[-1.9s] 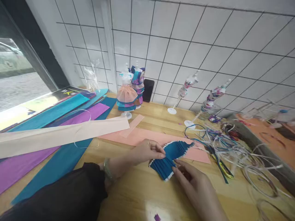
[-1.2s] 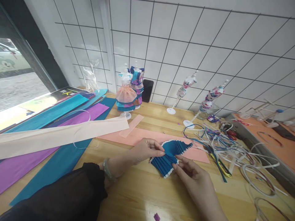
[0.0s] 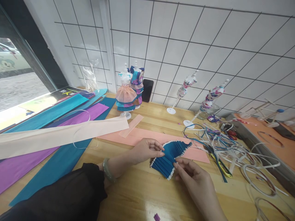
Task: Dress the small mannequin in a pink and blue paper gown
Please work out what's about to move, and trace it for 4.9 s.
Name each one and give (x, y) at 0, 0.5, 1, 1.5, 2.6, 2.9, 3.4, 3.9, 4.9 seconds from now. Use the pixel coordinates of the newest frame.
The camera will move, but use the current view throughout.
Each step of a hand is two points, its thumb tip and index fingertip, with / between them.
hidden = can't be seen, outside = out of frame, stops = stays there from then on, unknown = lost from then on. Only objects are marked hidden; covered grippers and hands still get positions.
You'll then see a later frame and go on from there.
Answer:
blue pleated paper strip: (170, 157) (170, 157) (169, 157) (169, 157) (169, 158) (169, 159) (166, 157) (170, 147) (160, 144)
left hand: (168, 156)/(164, 152) (168, 157)/(163, 154) (168, 156)/(164, 154) (168, 158)/(166, 153) (166, 157)/(163, 156) (167, 156)/(162, 155) (164, 147)/(161, 141) (164, 151)/(163, 145) (154, 139)/(154, 125)
right hand: (175, 163)/(174, 162) (174, 163)/(172, 164) (173, 165)/(171, 163) (173, 166)/(170, 169) (175, 165)/(173, 170) (173, 166)/(172, 171) (172, 161)/(173, 162) (176, 152)/(177, 152) (156, 129)/(155, 124)

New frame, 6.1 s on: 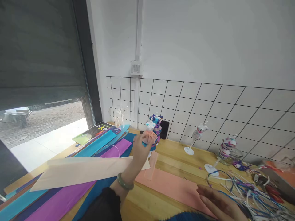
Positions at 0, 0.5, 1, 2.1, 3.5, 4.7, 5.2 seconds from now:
small mannequin in pink and blue skirt: (149, 136) (149, 136) hidden (190, 175) stops
left hand: (152, 141)/(149, 137) (154, 129)/(146, 119) unknown

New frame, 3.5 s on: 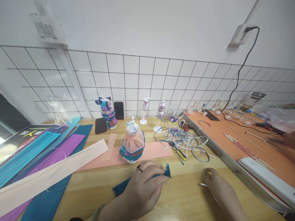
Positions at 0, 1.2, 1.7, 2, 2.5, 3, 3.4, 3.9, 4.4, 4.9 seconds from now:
thin roll of white tape: (209, 177) (176, 187) (210, 170) (216, 163) (178, 165) (176, 164) (173, 162) (182, 160) (182, 158) (160, 150)
left hand: (158, 182)/(169, 180) (171, 175)/(170, 161) (182, 202)/outside outside (172, 183)/(171, 168) (176, 171)/(175, 178) (172, 175)/(175, 176) (163, 177)/(169, 168) (158, 179)/(164, 176) (136, 154)/(138, 159)
right hand: (206, 174)/(204, 173) (187, 172)/(191, 168) unknown

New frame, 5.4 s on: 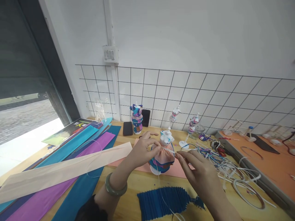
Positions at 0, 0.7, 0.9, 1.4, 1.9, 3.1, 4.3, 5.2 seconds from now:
small mannequin in pink and blue skirt: (163, 153) (161, 154) (162, 154) (162, 154) (163, 161) (165, 167) (167, 172) (166, 174)
thin roll of white tape: (187, 155) (181, 148) (182, 149) (183, 148) (182, 148) (186, 150) (189, 152) hidden
left hand: (160, 148)/(161, 151) (159, 142)/(159, 146) (159, 143)/(159, 146) (159, 143)/(160, 146) (159, 143)/(160, 146) (162, 146)/(163, 150) (166, 147)/(163, 152) (170, 152)/(171, 152)
right hand: (178, 158)/(177, 156) (174, 152)/(174, 153) (174, 152)/(174, 153) (174, 151)/(174, 152) (174, 150)/(174, 154) (179, 157)/(180, 164) (179, 159)/(178, 164) (178, 164)/(178, 168)

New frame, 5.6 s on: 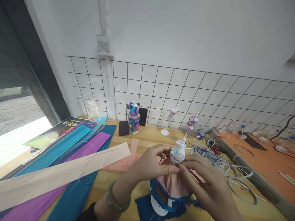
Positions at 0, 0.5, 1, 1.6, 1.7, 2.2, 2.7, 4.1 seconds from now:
small mannequin in pink and blue skirt: (171, 180) (170, 180) (169, 181) (171, 185) (172, 186) (175, 192) (179, 195) (179, 188)
thin roll of white tape: hidden hidden hidden (205, 192) (206, 195) (206, 201) (212, 208) (210, 216)
left hand: (180, 171)/(180, 154) (175, 164)/(174, 154) (176, 166)/(174, 154) (178, 169)/(176, 157) (178, 170)/(176, 157) (180, 176)/(181, 161) (181, 184)/(183, 158) (188, 173)/(186, 157)
right hand: (182, 168)/(179, 170) (183, 167)/(177, 166) (182, 165)/(177, 163) (184, 163)/(183, 169) (183, 163)/(182, 170) (179, 169)/(180, 169) (182, 170)/(183, 180) (189, 168)/(189, 184)

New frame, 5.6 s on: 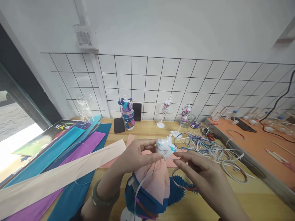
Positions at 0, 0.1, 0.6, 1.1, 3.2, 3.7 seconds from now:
small mannequin in pink and blue skirt: (154, 177) (154, 177) (155, 174) (150, 170) (174, 124) (152, 142)
thin roll of white tape: (184, 179) (184, 179) (182, 175) (177, 165) (184, 129) (158, 149)
left hand: (163, 156)/(168, 145) (164, 156)/(169, 145) (164, 152)/(169, 146) (159, 144)/(163, 136) unknown
right hand: (177, 160)/(172, 158) (177, 159)/(171, 159) (170, 153)/(166, 152) (164, 148)/(162, 152) (184, 122)/(183, 114) (156, 135)/(155, 128)

